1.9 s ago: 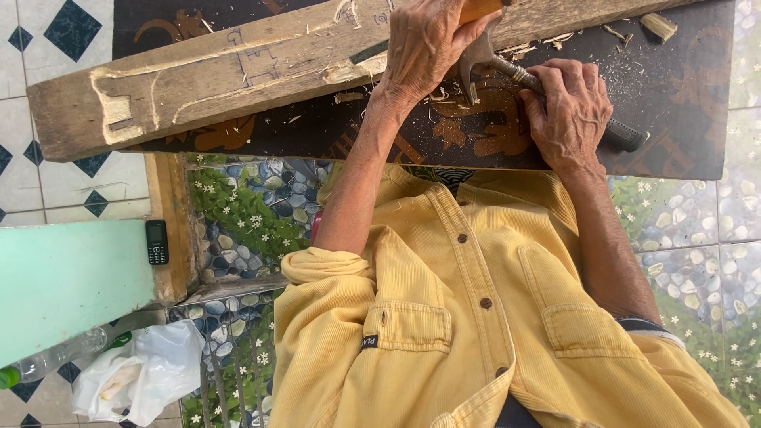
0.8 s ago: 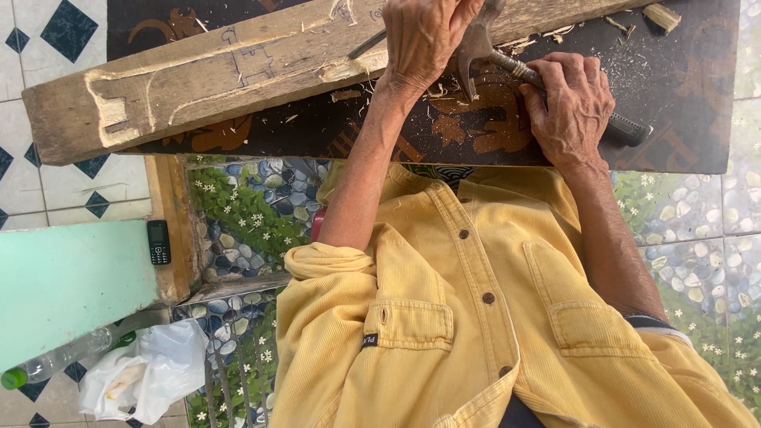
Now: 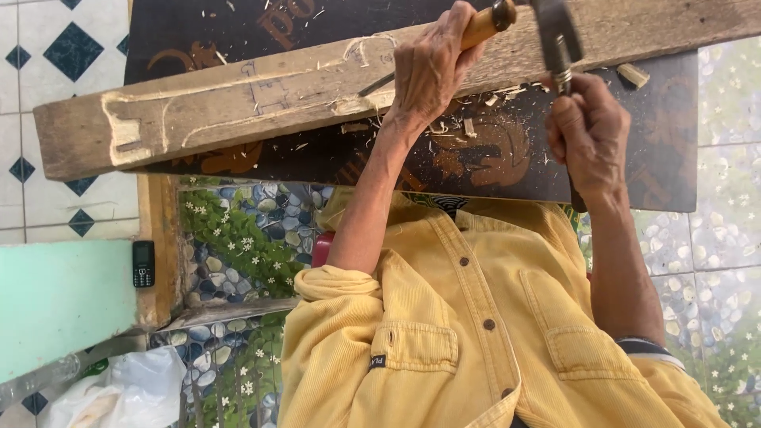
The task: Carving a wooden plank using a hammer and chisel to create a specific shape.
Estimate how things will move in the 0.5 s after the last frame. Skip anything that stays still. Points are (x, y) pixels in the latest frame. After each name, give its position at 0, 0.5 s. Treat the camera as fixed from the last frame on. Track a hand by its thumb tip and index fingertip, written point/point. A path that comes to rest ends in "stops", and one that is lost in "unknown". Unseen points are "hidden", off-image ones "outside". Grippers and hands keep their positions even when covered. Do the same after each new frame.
claw hammer with black grip: (566, 89) (590, 79)
right hand: (561, 102)/(550, 90) (576, 81)/(608, 46)

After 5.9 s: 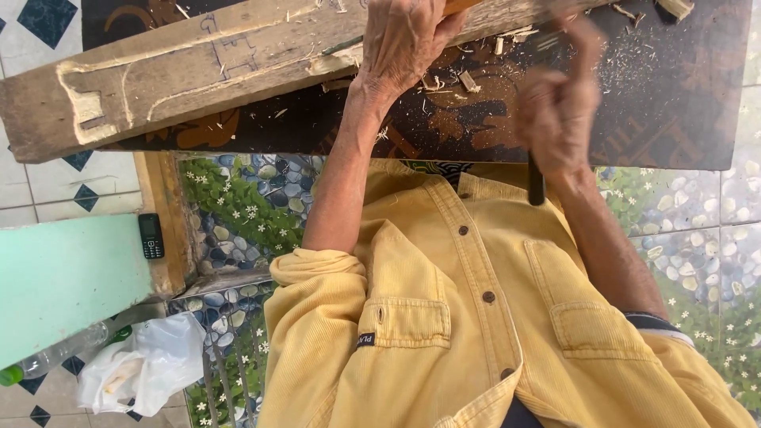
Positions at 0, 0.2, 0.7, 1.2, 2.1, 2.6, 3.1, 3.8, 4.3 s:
claw hammer with black grip: (547, 71) (565, 70) (585, 75) (521, 84) (537, 77) (567, 66) (505, 74) (552, 65) (489, 77)
chisel with orange wooden handle: (410, 21) (408, 23) (406, 24) (396, 19) (393, 22) (388, 22) (384, 21) (383, 22) (375, 20)
left hand: (458, 9)/(435, 1) (464, 9)/(433, 8) (465, 14)/(431, 9) (449, 6)/outside (448, 4)/(413, 6) unknown
right hand: (534, 69)/(557, 28) (557, 66)/(591, 21) (565, 65)/(611, 26) (519, 76)/(545, 28) (525, 76)/(558, 21) (548, 50)/(589, 14) (507, 64)/(539, 20) (563, 34)/(548, 23) (504, 70)/(498, 37)

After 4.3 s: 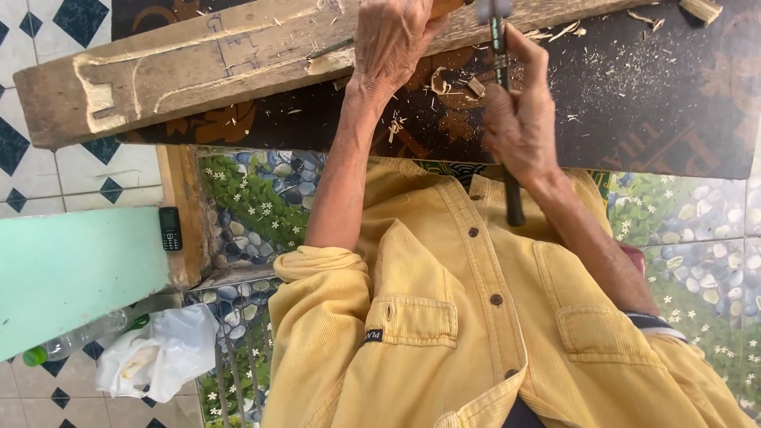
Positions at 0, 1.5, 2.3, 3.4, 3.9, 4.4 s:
claw hammer with black grip: (502, 83) (611, 67) (694, 74) (598, 64) (510, 65) (524, 69)
left hand: (451, 10)/(420, 21) (454, 3)/outside (460, 23)/outside outside outside (452, 7)/(432, 4)
right hand: (517, 76)/(512, 44) (608, 36)/outside (717, 57)/(677, 105) (584, 59)/(586, 53) (518, 61)/(515, 31) (520, 67)/(519, 36)

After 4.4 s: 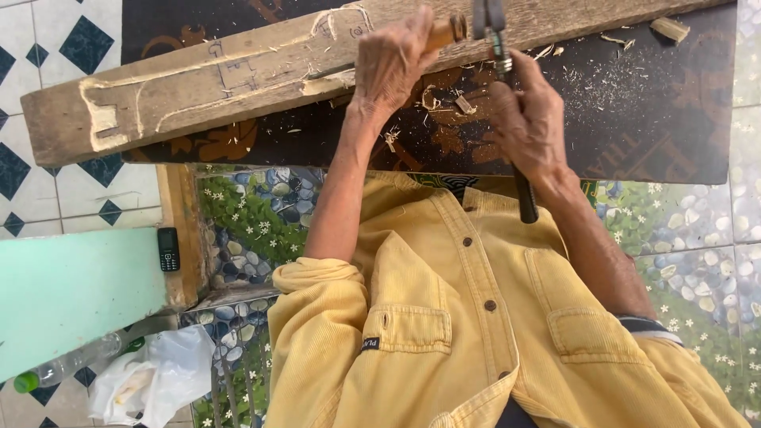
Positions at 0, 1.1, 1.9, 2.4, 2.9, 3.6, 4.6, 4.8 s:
claw hammer with black grip: (505, 83) (550, 43) (598, 35) (594, 30) stops
chisel with orange wooden handle: (390, 51) (220, 61) (237, 79) (233, 79) (235, 79) (240, 80) (242, 84) (256, 130)
long carved wooden plank: (335, 52) (354, 49) (356, 52) (359, 57) stops
left hand: (439, 31)/(421, 28) (258, 27)/(237, 26) (269, 44)/(248, 34) (264, 40)/(247, 37) (269, 39)/(245, 37) (267, 41)/(256, 52) (279, 47)/(255, 40) (294, 117)/(278, 117)
right hand: (503, 83)/(501, 55) (532, 48)/(548, 24) (542, 31)/outside (346, 86)/(346, 66) (345, 73)/(337, 69) (342, 84)/(349, 78) (504, 201)/(494, 202) (574, 231)/(564, 228)

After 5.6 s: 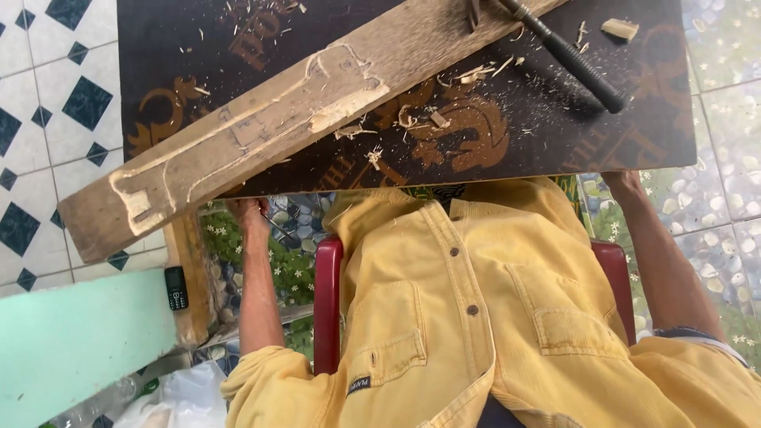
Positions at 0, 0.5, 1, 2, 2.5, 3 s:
claw hammer with black grip: (541, 31) (541, 31) (541, 31) (566, 47) (570, 34) (573, 21)
chisel with orange wooden handle: hidden hidden hidden (144, 278) (111, 254) (268, 84)
long carved wooden plank: (335, 86) (335, 86) (335, 86) (353, 96) (341, 79) (329, 62)
dark printed plywood table: (398, 53) (408, 35) (404, 37) (420, 61) stops
left hand: (254, 191)/(249, 194) (234, 164)/(227, 167) (226, 159)/(221, 165) (110, 270)/(133, 274) (95, 217)/(95, 219) (283, 69)/(266, 56)
right hand: (599, 159)/(598, 161) (599, 140)/(597, 141) (611, 149)/(608, 148) (532, 44)/(559, 6) unknown

